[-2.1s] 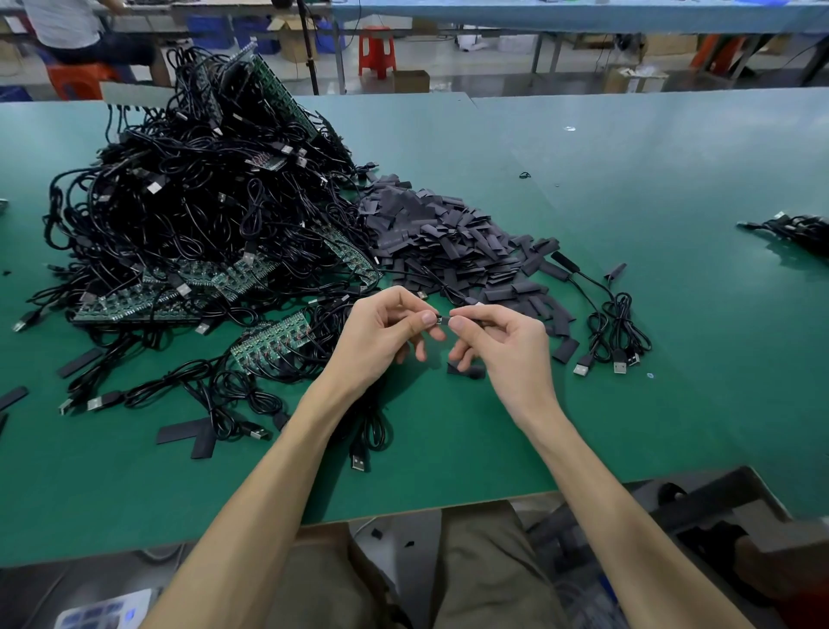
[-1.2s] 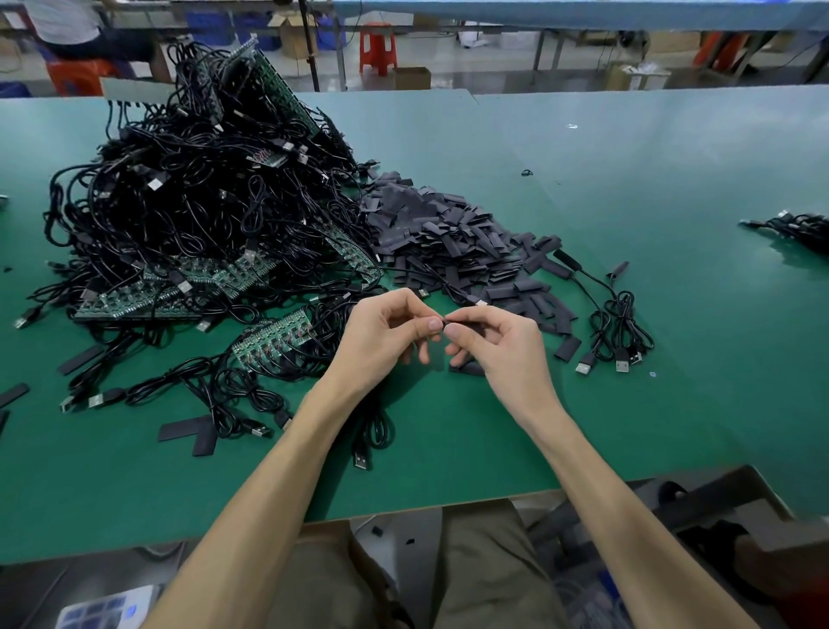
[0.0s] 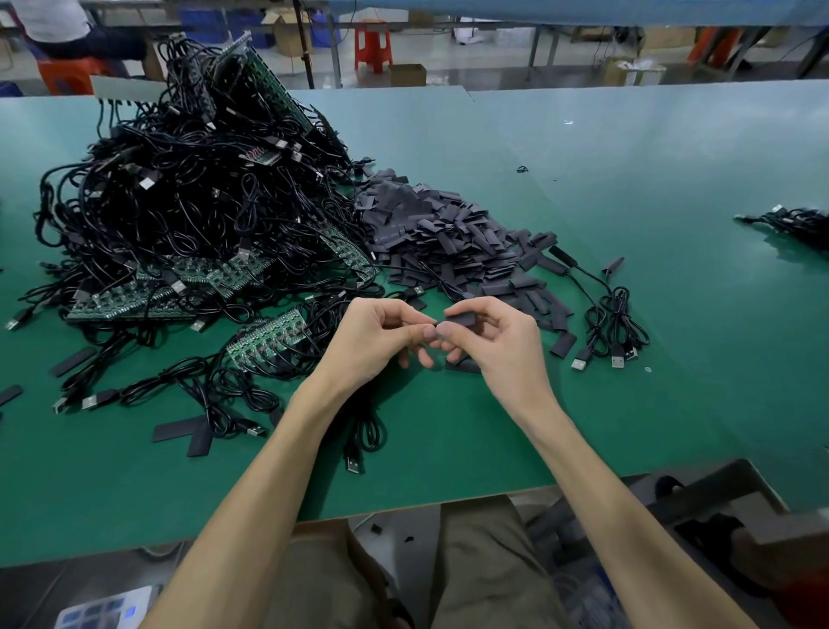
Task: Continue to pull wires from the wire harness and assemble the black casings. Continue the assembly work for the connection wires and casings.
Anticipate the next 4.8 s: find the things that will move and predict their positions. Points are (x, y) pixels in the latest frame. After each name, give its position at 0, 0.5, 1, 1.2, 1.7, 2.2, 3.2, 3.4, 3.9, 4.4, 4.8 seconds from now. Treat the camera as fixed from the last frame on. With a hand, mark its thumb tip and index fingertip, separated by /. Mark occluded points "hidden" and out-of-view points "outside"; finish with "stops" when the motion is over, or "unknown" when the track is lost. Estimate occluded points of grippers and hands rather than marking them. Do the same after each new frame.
black USB cable with small circuit board: (358, 421) (358, 421) (376, 386) (389, 383) (505, 305) (583, 344) (594, 354) stops
flat black casing sleeve: (460, 319) (451, 319) (496, 297) (494, 295) hidden hidden (563, 282) stops
green circuit board strip with attached cables: (267, 338) (267, 338) (267, 338) (267, 338) (267, 338) (267, 338) (289, 332) (320, 321) (400, 322) (401, 323) (405, 315)
black USB cable with small circuit board: hidden hidden (397, 406) (397, 406) (397, 406) (397, 406) (397, 406) (422, 425) (474, 453) (472, 455) (468, 433)
left hand: (433, 328)/(430, 330) (435, 327)/(431, 327) (424, 352)/(419, 339) (425, 348)/(417, 353) (507, 264)/(495, 281) (591, 313)/(558, 317) (313, 327)/(279, 326) (354, 322)/(338, 312) (411, 322)/(417, 317) (413, 318)/(419, 315) (416, 305)/(420, 300)
right hand: (442, 329)/(449, 316) (464, 306)/(451, 312) (517, 288)/(496, 291) (512, 286)/(490, 295) (454, 320)/(439, 332) (430, 339)/(425, 332) (464, 307)/(454, 304) (450, 314)/(444, 310) (424, 337)/(425, 322) (423, 338)/(426, 331) (427, 322)/(434, 311)

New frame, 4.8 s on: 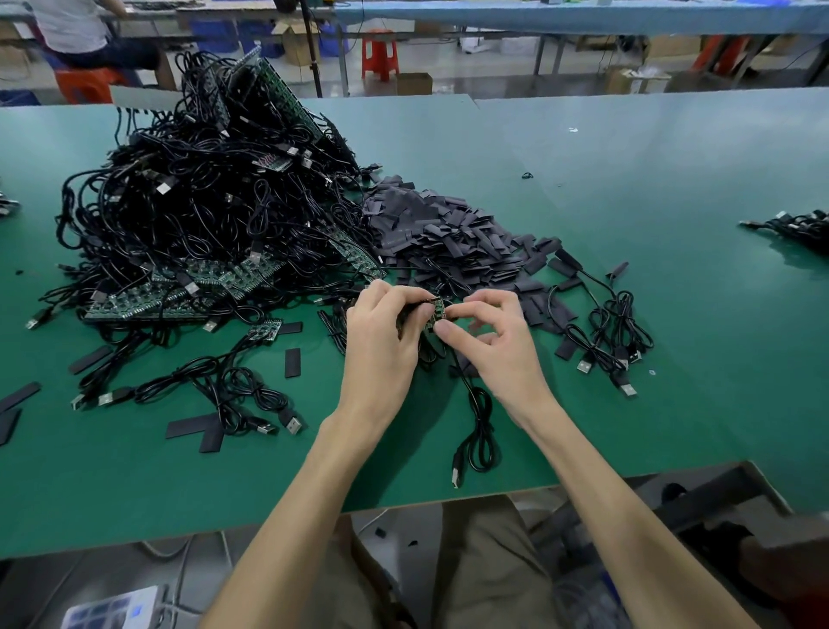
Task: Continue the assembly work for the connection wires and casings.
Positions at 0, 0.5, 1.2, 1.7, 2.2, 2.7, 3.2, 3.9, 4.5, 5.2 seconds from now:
green circuit board strip with attached cables: (414, 315) (415, 314) (419, 316) (422, 320) (397, 325) (314, 350) (282, 356) stops
black USB cable with small circuit board: (479, 423) (485, 418) (491, 421) (493, 425) (490, 404) (463, 378) (466, 379) (488, 373) (475, 387) (472, 397)
flat black casing sleeve: hidden hidden hidden hidden hidden hidden hidden hidden (467, 316) (435, 297)
left hand: (425, 306)/(429, 301) (424, 303)/(424, 295) (432, 312)/(432, 299) (435, 313)/(433, 305) (414, 308)/(413, 298) (396, 324)/(414, 303) (415, 324)/(416, 321) (472, 346)/(461, 343) (462, 328)/(471, 323) (436, 294)/(441, 296)
right hand: (436, 323)/(442, 312) (436, 324)/(441, 308) (446, 322)/(444, 312) (447, 325)/(450, 324) (481, 298)/(482, 305) (508, 293)/(499, 301) (514, 293)/(503, 301) (507, 294)/(500, 299) (474, 310)/(483, 300) (462, 311)/(461, 303)

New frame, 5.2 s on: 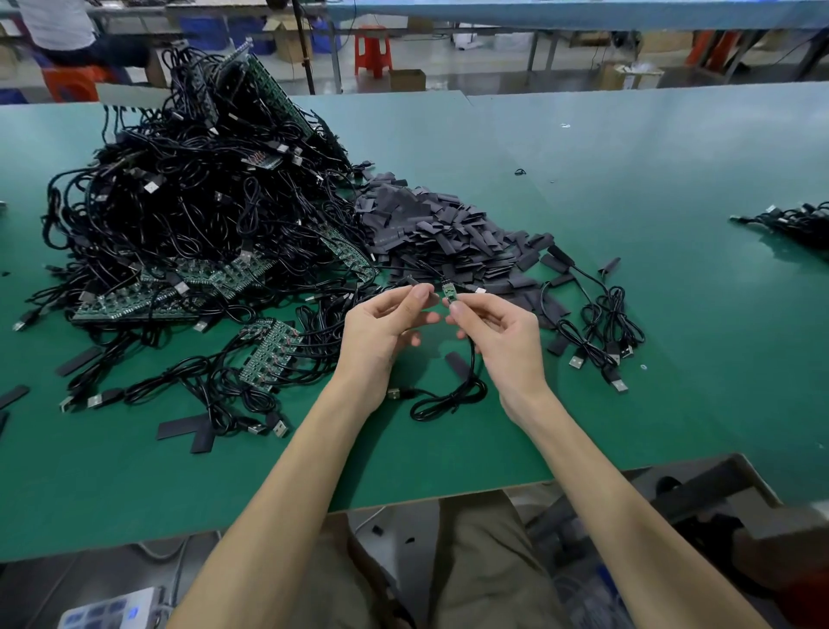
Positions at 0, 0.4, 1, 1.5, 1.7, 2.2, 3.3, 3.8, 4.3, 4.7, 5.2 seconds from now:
black USB cable with small circuit board: (457, 392) (453, 400) (453, 401) (453, 405) (454, 406) (455, 408) (455, 411) stops
flat black casing sleeve: (425, 293) (417, 289) (421, 289) (416, 288) (419, 289) (412, 293) (440, 315) (439, 310) (439, 311) (438, 312) (434, 320)
left hand: (426, 290)/(432, 292) (412, 281)/(425, 287) (419, 283)/(426, 290) (425, 288)/(422, 295) (429, 292)/(428, 300) (408, 282)/(410, 293) (434, 317)/(441, 303) (432, 310)/(437, 303) (434, 315)/(440, 303) (434, 315)/(438, 304) (439, 332)/(445, 316)
right hand: (453, 307)/(451, 298) (442, 315)/(445, 304) (442, 318)/(445, 310) (436, 327)/(442, 320) (435, 327)/(443, 321) (435, 327)/(441, 320) (455, 308)/(449, 312) (446, 310)/(441, 317) (451, 312)/(446, 317) (449, 314)/(446, 319) (448, 326)/(451, 337)

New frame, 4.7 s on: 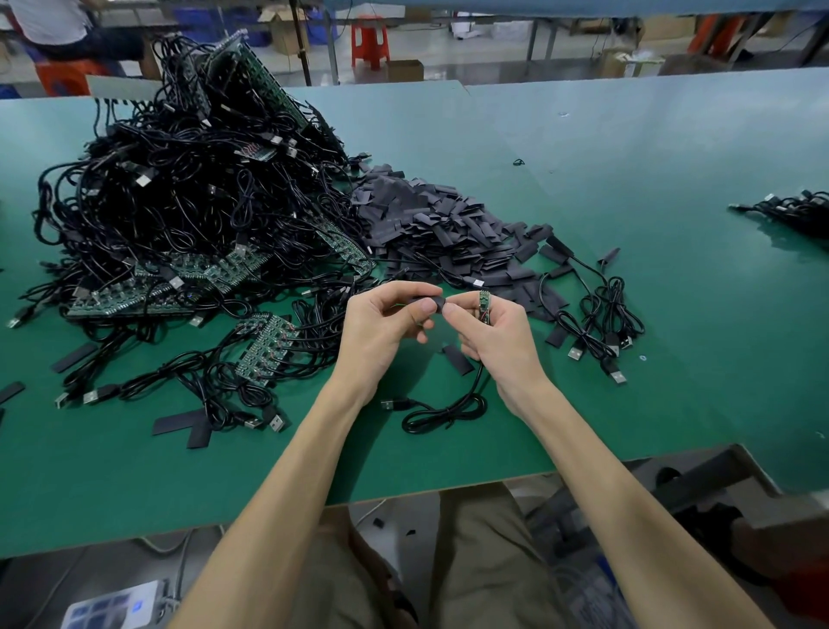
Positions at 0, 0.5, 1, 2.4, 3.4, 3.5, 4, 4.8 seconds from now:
flat black casing sleeve: (435, 303) (431, 313) (432, 324) (409, 309) (421, 324) (422, 323) (414, 313) (415, 310)
left hand: (431, 307)/(435, 296) (436, 324)/(442, 308) (431, 329)/(435, 314) (406, 316)/(414, 299) (412, 332)/(424, 313) (416, 330)/(423, 314) (405, 319)/(414, 301) (403, 299)/(410, 294)
right hand: (446, 306)/(443, 311) (445, 318)/(448, 329) (440, 323)/(448, 331) (437, 314)/(449, 298) (430, 333)/(442, 328) (428, 334)/(441, 324) (443, 317)/(438, 316) (429, 325)/(426, 316)

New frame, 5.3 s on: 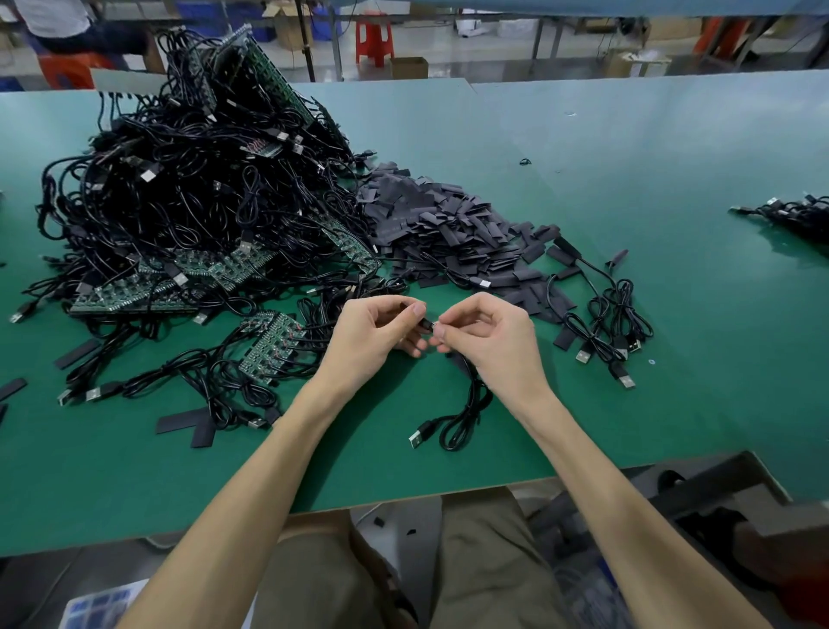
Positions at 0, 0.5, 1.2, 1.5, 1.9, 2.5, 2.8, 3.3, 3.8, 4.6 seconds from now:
black USB cable with small circuit board: (470, 410) (484, 413) (495, 417) (496, 417) (490, 408) (493, 409) (492, 408) (493, 408) (480, 391) (473, 354)
flat black casing sleeve: (424, 323) (423, 320) (417, 323) (418, 322) (411, 315) (415, 320) (426, 308) (423, 314) (419, 281) hidden
left hand: (418, 309)/(425, 317) (418, 308)/(427, 311) (419, 338)/(426, 324) (422, 338)/(433, 326) (420, 323)/(421, 313) (427, 332)/(428, 321) (411, 310)/(419, 296) (408, 305)/(417, 303) (410, 295)/(416, 297) (479, 329)/(471, 341)
right hand: (436, 332)/(445, 325) (444, 329)/(450, 326) (443, 335)/(452, 331) (443, 334)/(454, 332) (439, 323)/(442, 320) (439, 327)/(440, 326) (448, 322)/(447, 321) (440, 327)/(442, 326) (441, 313)/(443, 321) (487, 282)/(469, 297)

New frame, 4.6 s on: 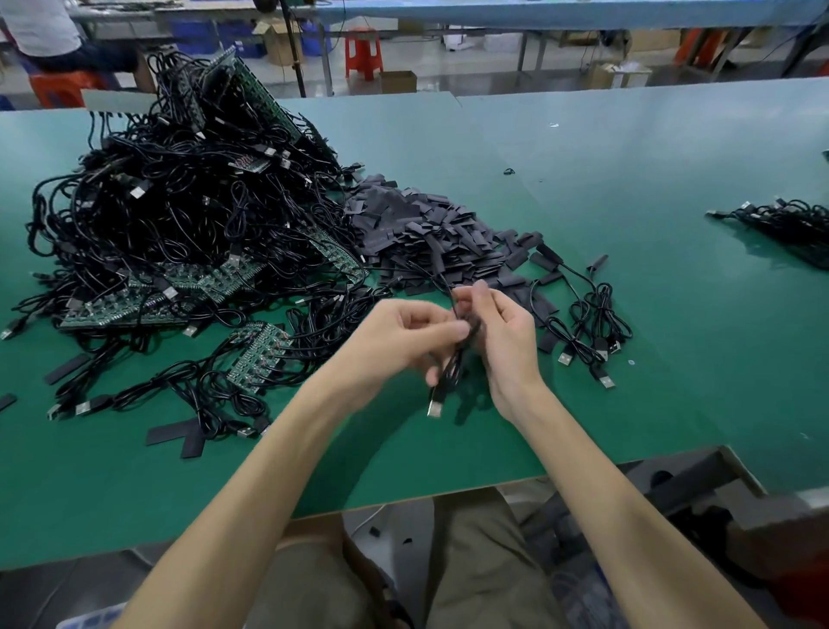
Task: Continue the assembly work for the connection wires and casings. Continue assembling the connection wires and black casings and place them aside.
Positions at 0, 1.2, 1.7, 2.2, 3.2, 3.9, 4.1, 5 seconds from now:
green circuit board strip with attached cables: (259, 357) (255, 357) (295, 333) (414, 319) (408, 324) (401, 321) (398, 324) (392, 324)
black USB cable with small circuit board: (459, 357) (562, 331) stops
left hand: (464, 332)/(457, 344) (344, 308)/(354, 286) (315, 333)/(306, 316) (417, 315)/(428, 303) (427, 322)/(419, 318) (416, 317)/(413, 312) (415, 319)/(410, 317) (412, 318)/(409, 320)
right hand: (471, 287)/(454, 302) (431, 327)/(433, 308) (426, 330)/(426, 315) (417, 333)/(419, 317) (434, 339)/(432, 330) (423, 329)/(424, 327) (421, 334)/(428, 333) (425, 328)/(436, 332)

